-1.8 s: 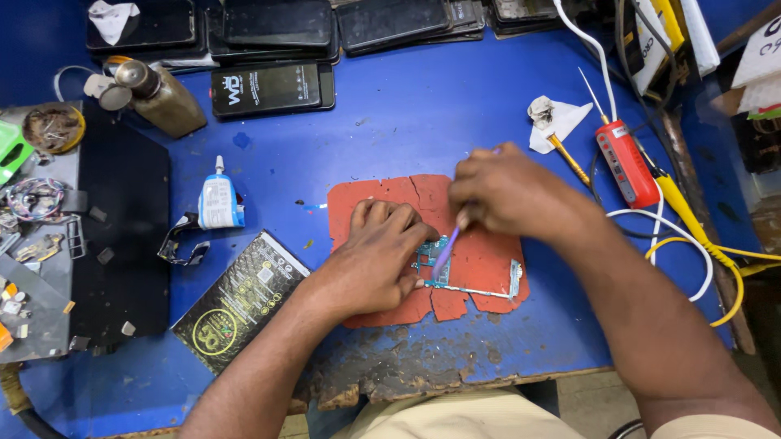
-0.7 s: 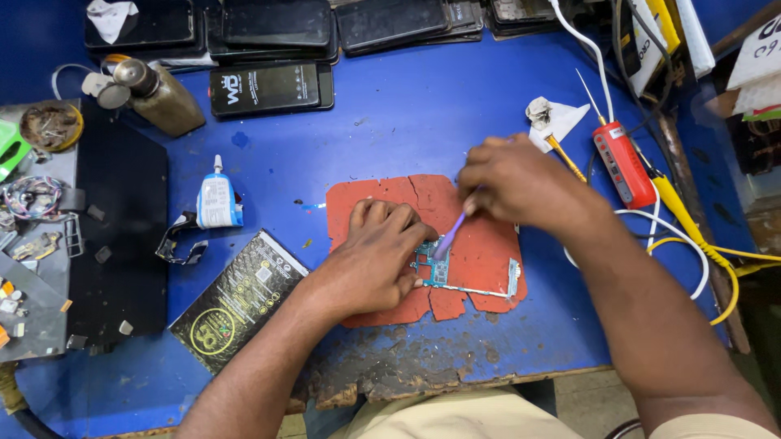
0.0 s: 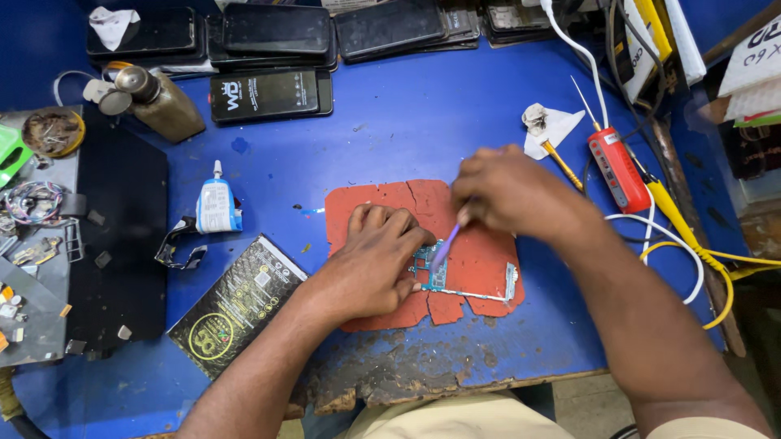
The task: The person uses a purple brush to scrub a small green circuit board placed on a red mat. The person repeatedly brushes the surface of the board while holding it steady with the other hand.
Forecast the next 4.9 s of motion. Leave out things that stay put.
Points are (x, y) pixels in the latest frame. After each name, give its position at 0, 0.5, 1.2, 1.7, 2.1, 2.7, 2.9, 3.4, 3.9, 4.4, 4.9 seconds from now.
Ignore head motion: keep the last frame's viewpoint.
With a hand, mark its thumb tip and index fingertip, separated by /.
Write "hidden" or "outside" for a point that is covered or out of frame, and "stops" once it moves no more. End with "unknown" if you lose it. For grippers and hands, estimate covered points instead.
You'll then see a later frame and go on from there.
purple brush: (449, 240) (451, 232) (453, 227) (436, 252) (445, 236) (434, 252) (453, 229) (433, 251) (445, 236) stops
right hand: (458, 226)/(459, 214) (461, 214)/(465, 203) (464, 211)/(464, 201) (458, 225)/(462, 212) (458, 220)/(459, 206) (459, 223)/(464, 211) (463, 215)/(464, 201) (459, 223)/(466, 209) (462, 222)/(462, 204) (457, 220)/(462, 205) (460, 226)/(464, 200)

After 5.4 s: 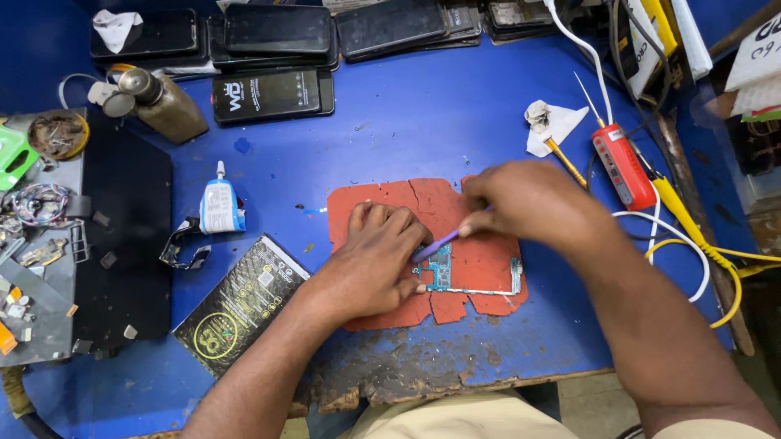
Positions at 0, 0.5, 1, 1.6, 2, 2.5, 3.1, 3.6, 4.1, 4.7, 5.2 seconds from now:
purple brush: (439, 244) (450, 237) (435, 246) (452, 233) (442, 238) (444, 239) (432, 246) (455, 235) (463, 228) (454, 243) (453, 238)
right hand: (464, 233)/(481, 204) (470, 234)/(491, 211) (459, 237)/(482, 214) (470, 229)/(489, 205) (465, 231)/(486, 208) (470, 232)/(488, 209) (459, 235)/(485, 212) (475, 230)/(495, 206) (484, 218)/(504, 194) (471, 222)/(479, 201) (465, 220)/(472, 200)

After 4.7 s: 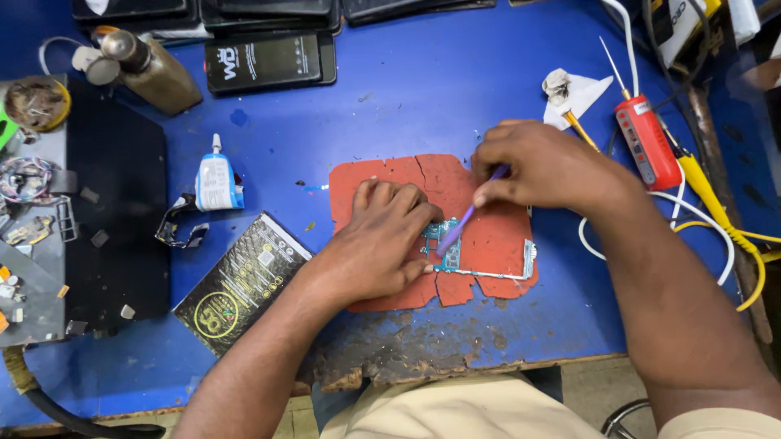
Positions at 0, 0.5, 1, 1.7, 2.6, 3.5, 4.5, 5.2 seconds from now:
purple brush: (460, 227) (460, 221) (466, 211) (466, 210) (451, 241) (464, 211) (470, 202) (468, 206)
right hand: (479, 205)/(489, 182) (473, 203)/(481, 182) (481, 194)/(481, 178) (476, 192)/(476, 179) (476, 205)/(478, 192) (474, 193)/(476, 178) stops

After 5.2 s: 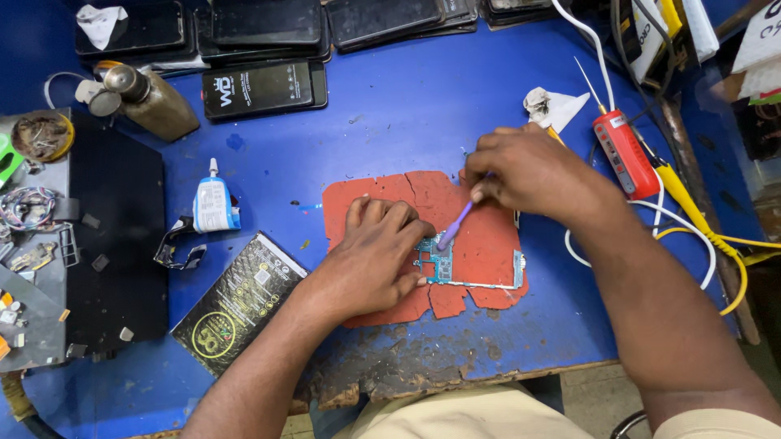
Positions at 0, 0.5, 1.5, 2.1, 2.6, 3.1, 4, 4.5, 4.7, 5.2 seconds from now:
purple brush: (459, 221) (446, 239) (452, 228) (457, 221) (445, 243) (450, 235) (445, 248) (450, 236) (444, 250) (455, 228)

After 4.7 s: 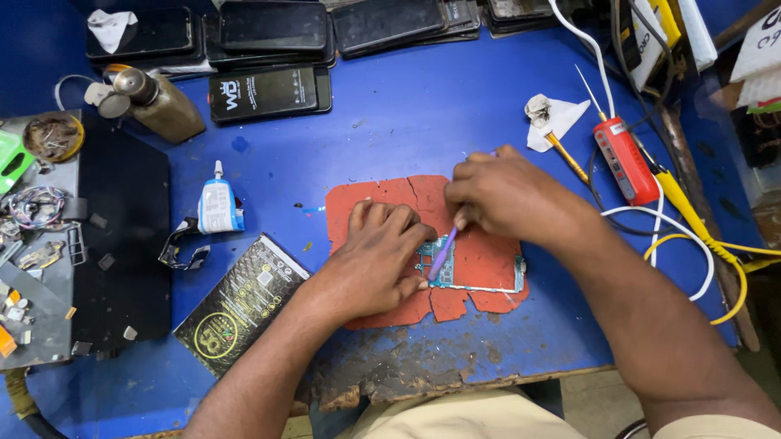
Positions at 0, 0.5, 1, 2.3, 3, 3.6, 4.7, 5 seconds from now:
purple brush: (445, 250) (456, 228) (448, 248) (459, 223) (460, 224) (449, 238) (454, 227) (447, 238)

